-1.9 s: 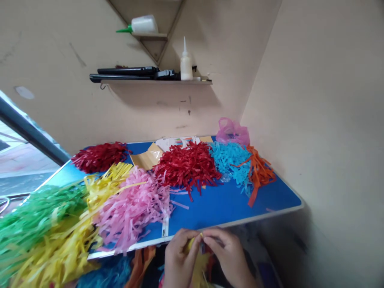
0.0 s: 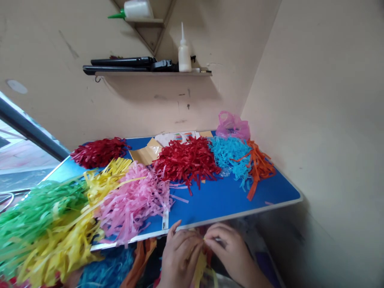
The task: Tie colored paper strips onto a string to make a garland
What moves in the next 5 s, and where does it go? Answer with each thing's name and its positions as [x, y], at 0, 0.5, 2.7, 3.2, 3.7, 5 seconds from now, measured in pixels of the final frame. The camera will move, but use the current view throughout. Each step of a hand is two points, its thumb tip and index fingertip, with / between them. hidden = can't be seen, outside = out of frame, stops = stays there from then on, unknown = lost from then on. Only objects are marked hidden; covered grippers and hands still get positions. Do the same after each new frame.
yellow paper tassel: [201, 268] [197, 267] [199, 257] stops
green paper tassel: hidden hidden hidden [54, 204] [60, 199] [198, 250]
left hand: [198, 242]/[203, 244] [197, 241]/[195, 246] [89, 192]/[84, 190] [51, 184]/[42, 182] [112, 208]/[116, 199] [200, 235]/[197, 237]
right hand: [208, 239]/[205, 245] [214, 225]/[212, 226] unknown

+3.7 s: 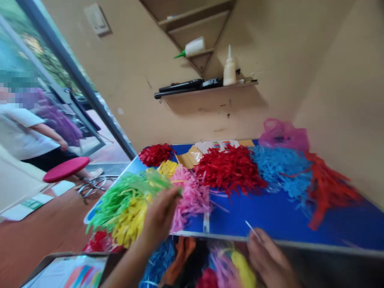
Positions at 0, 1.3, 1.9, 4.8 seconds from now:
green paper tassel: [147, 184] [278, 250] [278, 257] hidden
orange fringed paper sheet: [327, 188] [327, 188] [327, 188] [342, 155]
left hand: [176, 198]/[177, 192] [249, 248]/[245, 250] [245, 243]/[241, 242] unknown

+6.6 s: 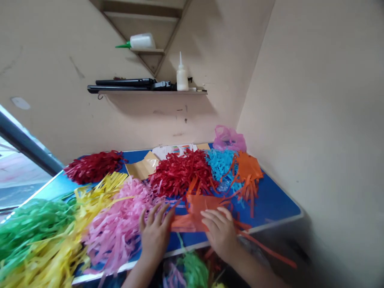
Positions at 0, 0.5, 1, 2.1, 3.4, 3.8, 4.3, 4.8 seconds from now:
orange fringed paper sheet: [198, 214] [206, 222] [206, 226] [199, 226] [204, 221] [202, 216] stops
left hand: [166, 220]/[175, 210] [191, 229]/[202, 222] [194, 217]/[203, 214] [188, 224]/[190, 226] [200, 235]/[200, 227] [191, 221]/[195, 222] [192, 215]/[189, 224] [197, 218]/[199, 220]
right hand: [210, 223]/[203, 223] [225, 218]/[213, 219] [215, 224]/[202, 222] [209, 218]/[212, 223] [216, 226]/[210, 225] [213, 214]/[213, 216] [212, 208]/[216, 212] [208, 213]/[209, 217]

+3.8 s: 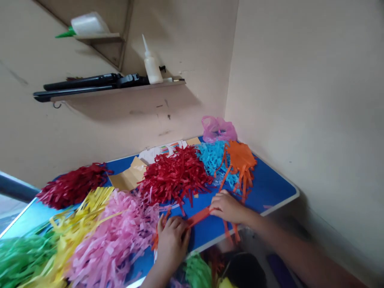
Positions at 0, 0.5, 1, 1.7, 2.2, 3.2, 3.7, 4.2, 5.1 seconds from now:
orange fringed paper sheet: [199, 217] [199, 216] [198, 217] [200, 219] [199, 218] [200, 220] [200, 217] [212, 256] [197, 274]
left hand: [187, 226]/[192, 225] [188, 219]/[187, 228] [193, 221]/[196, 222] [189, 224]/[188, 229] [189, 224]/[197, 223] [191, 225]/[190, 229] [193, 221]/[200, 220] [194, 245]/[203, 241] [176, 250]/[175, 245]
right hand: [211, 212]/[211, 214] [208, 206]/[213, 209] [205, 212]/[207, 216] [210, 209]/[214, 213] [205, 215]/[208, 215] [208, 212]/[211, 214] [205, 212]/[207, 214] [202, 247]/[205, 247] [209, 203]/[207, 206]

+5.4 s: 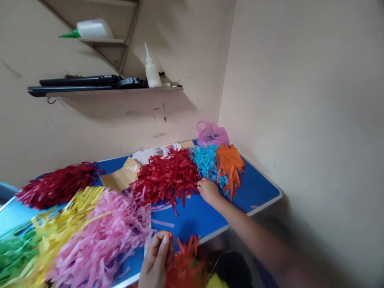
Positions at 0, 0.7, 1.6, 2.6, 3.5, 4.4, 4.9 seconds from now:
white string: hidden hidden hidden hidden hidden [237, 280] [224, 249]
orange fringed paper sheet: [186, 271] [185, 279] [181, 287] [190, 277] outside [169, 285] [180, 287]
right hand: [198, 186]/[197, 187] [184, 243]/[184, 244] [187, 251]/[188, 254] [194, 254]/[190, 258] [220, 262]/[218, 273] [268, 205]/[270, 202] [232, 220]/[228, 224]

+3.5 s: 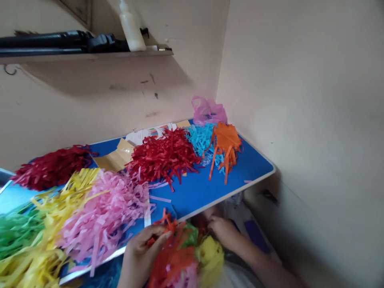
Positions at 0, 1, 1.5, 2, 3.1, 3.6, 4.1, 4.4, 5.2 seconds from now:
white string: hidden [227, 243] [215, 220] [202, 214] [223, 216] [220, 209] [242, 185] [237, 187] hidden
orange fringed paper sheet: [172, 256] [166, 249] [176, 251] [187, 253] hidden hidden hidden [200, 233] [200, 233]
light blue paper tassel: hidden hidden hidden hidden hidden hidden [231, 157] [225, 166] [202, 223]
left hand: [163, 239]/[159, 245] [203, 237]/[199, 246] unknown
right hand: [213, 229]/[211, 237] [260, 181]/[262, 178] [225, 196]/[221, 199] [206, 212]/[202, 220] [237, 164]/[233, 171] [221, 168]/[222, 162] [237, 157]/[234, 164] [229, 170]/[230, 177] [210, 213]/[210, 210]

